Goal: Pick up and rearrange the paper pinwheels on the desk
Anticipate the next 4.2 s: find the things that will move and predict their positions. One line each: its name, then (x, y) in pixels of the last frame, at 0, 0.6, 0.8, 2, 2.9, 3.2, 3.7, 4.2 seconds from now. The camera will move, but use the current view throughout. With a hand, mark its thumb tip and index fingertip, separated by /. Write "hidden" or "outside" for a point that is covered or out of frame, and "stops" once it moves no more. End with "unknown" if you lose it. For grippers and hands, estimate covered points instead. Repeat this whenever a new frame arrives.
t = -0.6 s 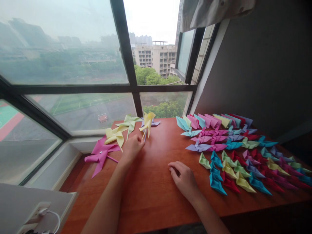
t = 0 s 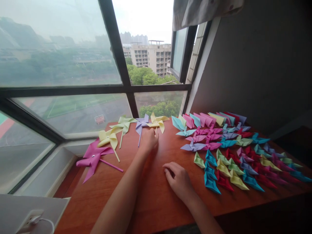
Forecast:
yellow paper pinwheel: (157, 122) (158, 122) (157, 122) (160, 122) (165, 120) (163, 120) (160, 119) (160, 119)
lavender paper pinwheel: (142, 124) (140, 124) (139, 125) (145, 118) (155, 121) (160, 122) (163, 128) (163, 128)
left hand: (156, 134)/(154, 135) (140, 139)/(138, 141) (141, 140)/(139, 143) (147, 138)/(147, 141) (155, 142)/(154, 145) (161, 141)/(161, 144) (149, 144)/(146, 147) (118, 151)/(113, 157)
right hand: (167, 170)/(162, 170) (152, 142)/(157, 141) (155, 140)/(157, 140) (161, 139)/(163, 139) (160, 141)/(164, 142) (165, 156)/(165, 157) (168, 161)/(168, 165) (168, 162)/(168, 166)

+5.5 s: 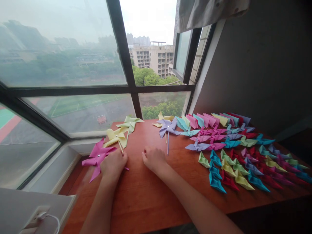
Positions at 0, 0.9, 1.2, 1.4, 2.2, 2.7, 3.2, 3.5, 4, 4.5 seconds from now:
light green paper pinwheel: (130, 124) (131, 125) (131, 125) (139, 124) (168, 134) (169, 135) stops

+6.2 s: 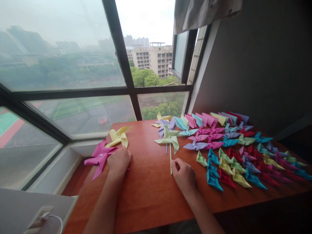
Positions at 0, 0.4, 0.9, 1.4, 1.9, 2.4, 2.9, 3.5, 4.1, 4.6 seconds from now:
yellow paper pinwheel: (119, 136) (120, 137) (128, 132) (125, 132) (145, 132) (169, 148) stops
magenta paper pinwheel: (100, 156) (100, 156) (100, 156) (100, 156) (100, 156) (100, 156) (100, 156) (101, 155) (133, 144) (131, 144)
left hand: (127, 152)/(126, 155) (127, 152)/(125, 154) (129, 148)/(128, 149) (129, 148)/(129, 147) (149, 161)/(147, 164) (168, 179)/(166, 183) (172, 181)/(170, 185) (121, 161)/(118, 161) (118, 168)/(119, 169) (125, 171)/(125, 171)
right hand: (173, 162)/(174, 168) (173, 161)/(174, 168) (174, 161)/(174, 169) (174, 161)/(174, 168) (177, 164)/(176, 172) (183, 179)/(183, 187) stops

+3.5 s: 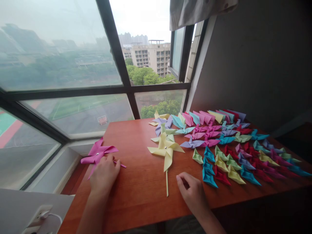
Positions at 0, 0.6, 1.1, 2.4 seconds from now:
magenta paper pinwheel: (97, 154) (130, 143) (128, 143) (153, 144)
left hand: (117, 160)/(114, 160) (114, 167)/(115, 168) (121, 170)/(121, 170) (164, 179)/(162, 176)
right hand: (178, 177)/(179, 185) (178, 177)/(179, 185) (177, 176)/(179, 185) (167, 195)/(165, 202)

